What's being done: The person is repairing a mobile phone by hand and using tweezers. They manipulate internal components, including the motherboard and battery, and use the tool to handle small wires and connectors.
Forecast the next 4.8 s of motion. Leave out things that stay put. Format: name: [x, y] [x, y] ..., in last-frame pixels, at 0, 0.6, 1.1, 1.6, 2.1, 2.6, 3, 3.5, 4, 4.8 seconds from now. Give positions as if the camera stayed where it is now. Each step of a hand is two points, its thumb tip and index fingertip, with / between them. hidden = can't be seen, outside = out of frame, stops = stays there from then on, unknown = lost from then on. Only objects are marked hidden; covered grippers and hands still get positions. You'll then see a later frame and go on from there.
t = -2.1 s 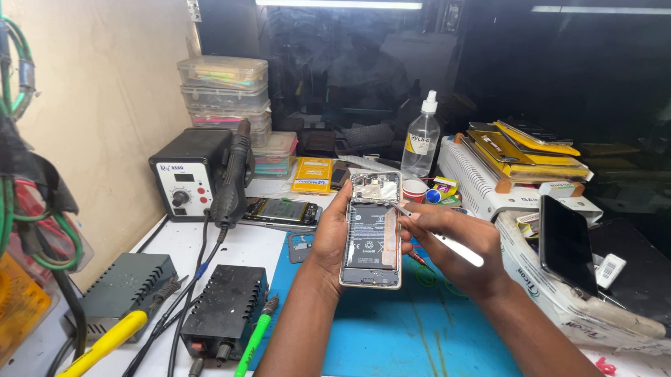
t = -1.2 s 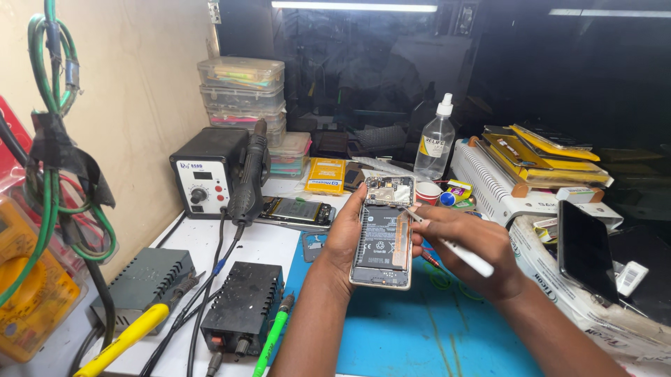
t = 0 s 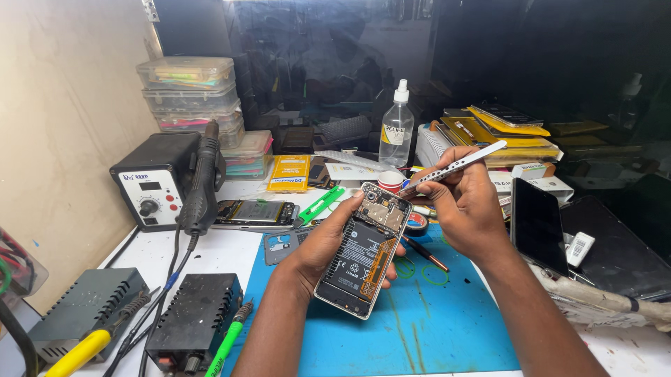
opened smartphone with exposed battery: [363, 249] [364, 251] [365, 254] [361, 246] [360, 245] [360, 247] [351, 230] [350, 227] [355, 222] [350, 213]
silver perforated tweezers: [453, 168] [444, 180] [453, 166] [455, 173] [451, 175] [457, 166] [437, 181] [434, 198] [433, 193] [429, 202]
left hand: [358, 191]/[401, 223] [356, 193]/[400, 221] [362, 194]/[405, 226] [348, 187]/[396, 214] [348, 187]/[394, 212] [350, 185]/[398, 216] [325, 177]/[379, 197] [321, 175]/[381, 201] [328, 172]/[381, 193] [317, 167]/[383, 185]
right hand: [425, 183]/[438, 166] [424, 192]/[429, 177] [431, 179]/[441, 165] [425, 183]/[439, 173] [422, 183]/[433, 174] [431, 173]/[448, 163] [404, 194]/[423, 179] [400, 200]/[420, 191] [399, 197]/[417, 187] [394, 195]/[422, 189]

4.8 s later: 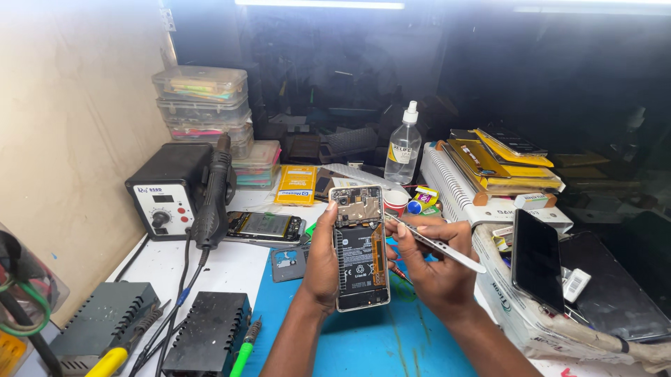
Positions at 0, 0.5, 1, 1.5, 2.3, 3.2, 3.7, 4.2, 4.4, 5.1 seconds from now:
opened smartphone with exposed battery: [360, 248] [364, 248] [364, 250] [366, 253] [368, 255] [372, 254] [371, 257] stops
silver perforated tweezers: [435, 244] [432, 245] [426, 251] [419, 248] [427, 240] [449, 229] [414, 229] [418, 239] [414, 230] [421, 233]
left hand: [331, 202]/[392, 223] [335, 206]/[386, 221] [331, 207]/[378, 215] [332, 211]/[376, 211] [337, 212]/[389, 226] [338, 211]/[394, 230] [345, 214]/[391, 229] [349, 214]/[390, 237] [346, 213]/[388, 229] [355, 214]/[394, 236]
right hand: [403, 235]/[429, 231] [402, 236]/[424, 232] [396, 238]/[417, 235] [391, 233]/[410, 235] [398, 230]/[415, 229] [419, 219]/[423, 209] [393, 239]/[389, 220] [390, 242]/[392, 231] [390, 241]/[389, 223] [397, 236]/[398, 228]

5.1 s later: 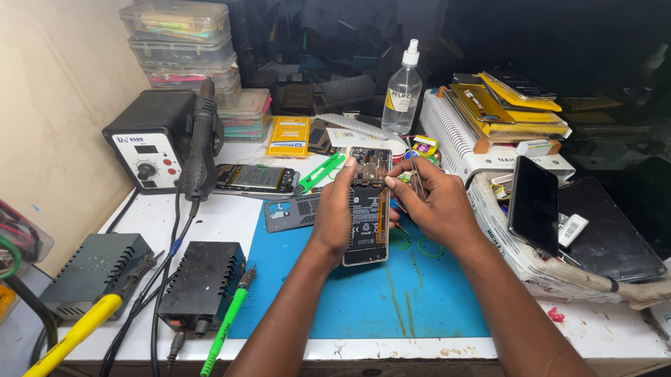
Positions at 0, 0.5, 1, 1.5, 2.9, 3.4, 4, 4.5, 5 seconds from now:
opened smartphone with exposed battery: [368, 206] [370, 205] [378, 189] [376, 191] [358, 199] [357, 200] [362, 201] [358, 201] [354, 200]
silver perforated tweezers: [417, 180] [416, 175] [420, 168] [422, 168] [418, 171] [475, 143] [452, 164] [442, 181] [435, 185]
left hand: [347, 160]/[389, 183] [360, 165]/[387, 180] [385, 180]/[387, 154] [380, 175]/[384, 161] [317, 157]/[388, 173] [315, 158]/[384, 177] [323, 158]/[388, 170] [314, 155]/[387, 173] [307, 152]/[383, 166]
right hand: [391, 183]/[393, 176] [393, 184]/[394, 174] [393, 178]/[400, 173] [396, 176]/[400, 168] [389, 180]/[383, 181] [450, 150]/[446, 145] [416, 176]/[435, 163] [404, 187]/[424, 176] [402, 186]/[423, 179]

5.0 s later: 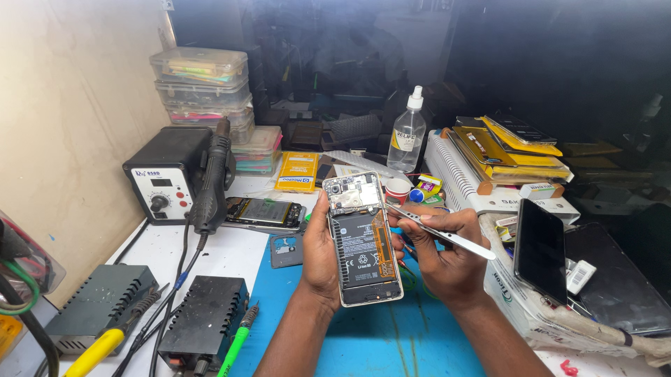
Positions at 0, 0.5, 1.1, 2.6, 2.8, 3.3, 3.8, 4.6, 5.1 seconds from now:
opened smartphone with exposed battery: [362, 239] [362, 239] [361, 239] [343, 232] [334, 232] [338, 233] [334, 236] [335, 235] [314, 231]
silver perforated tweezers: [442, 231] [440, 234] [439, 237] [419, 235] [436, 248] [465, 296] stops
black smartphone: [541, 250] [541, 250] [541, 250] [541, 250] [541, 250] [538, 247] [543, 253] [554, 231] [406, 304]
left hand: [317, 191]/[391, 207] [317, 191]/[386, 207] [318, 192]/[384, 202] [298, 199]/[354, 202] [291, 200]/[342, 197] [294, 199]/[350, 203] [290, 202]/[346, 206] [293, 201]/[353, 208] [263, 206]/[315, 195]
right hand: [409, 227]/[430, 221] [409, 228]/[432, 225] [411, 229]/[433, 224] [420, 209]/[441, 176] [427, 255]/[438, 228] [493, 277]/[547, 249] [427, 250]/[433, 243] [562, 266]/[572, 248] [416, 333]/[409, 310]

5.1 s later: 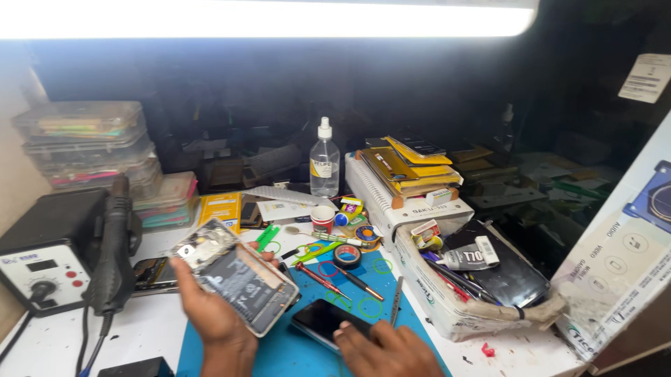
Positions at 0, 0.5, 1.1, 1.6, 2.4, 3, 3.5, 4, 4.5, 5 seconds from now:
opened smartphone with exposed battery: [235, 275] [235, 278] [242, 278] [242, 276] [243, 279] [247, 274] [257, 273] [270, 273] [280, 276] [283, 276]
silver perforated tweezers: hidden hidden hidden hidden hidden [466, 220] [482, 241] [418, 224] [354, 233] [348, 244]
red pen-shaped tool: [451, 285] [444, 270] [436, 255] [447, 261] [441, 262] hidden hidden hidden [453, 289] [453, 289]
left hand: [171, 263]/[231, 237] [176, 257]/[237, 238] [189, 252]/[253, 242] [189, 251]/[249, 240] [189, 252]/[252, 240] [193, 248]/[253, 234] [202, 246]/[265, 236] [219, 239]/[290, 243] [234, 238]/[297, 242] [240, 236]/[305, 248]
right hand: [353, 353]/[343, 331] [424, 293]/[415, 276] [451, 272]/[452, 253] [471, 273]/[469, 238] [463, 274]/[477, 273] [471, 254]/[446, 242] [482, 288]/[459, 276] [393, 253]/[393, 238] [314, 238]/[330, 227] [320, 244]/[334, 237]

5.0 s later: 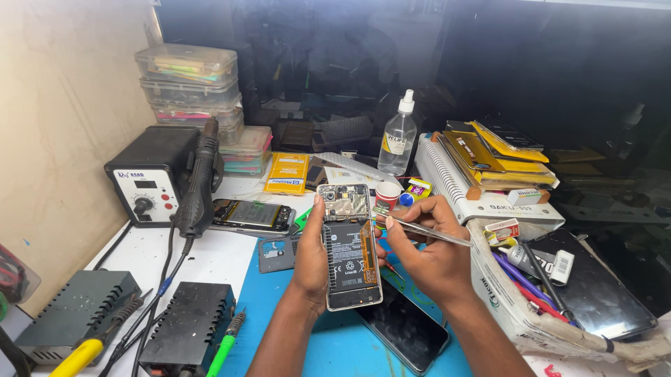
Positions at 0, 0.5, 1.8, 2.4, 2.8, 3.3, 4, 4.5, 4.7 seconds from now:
silver perforated tweezers: [423, 228] [425, 235] [423, 257] [429, 253] [436, 236] [434, 244] [423, 209] [412, 213] [413, 212]
left hand: [315, 198]/[374, 223] [319, 197]/[376, 216] [309, 197]/[371, 210] [308, 196]/[374, 215] [313, 196]/[379, 211] [313, 195]/[380, 218] [317, 196]/[380, 229] [329, 197]/[383, 223] [332, 197]/[384, 224]
right hand: [392, 223]/[408, 218] [393, 230]/[411, 225] [387, 240]/[414, 238] [392, 238]/[418, 236] [406, 227]/[427, 225] [398, 232]/[420, 228] [401, 212]/[391, 217] [385, 227]/[380, 226] [383, 227]/[379, 229]

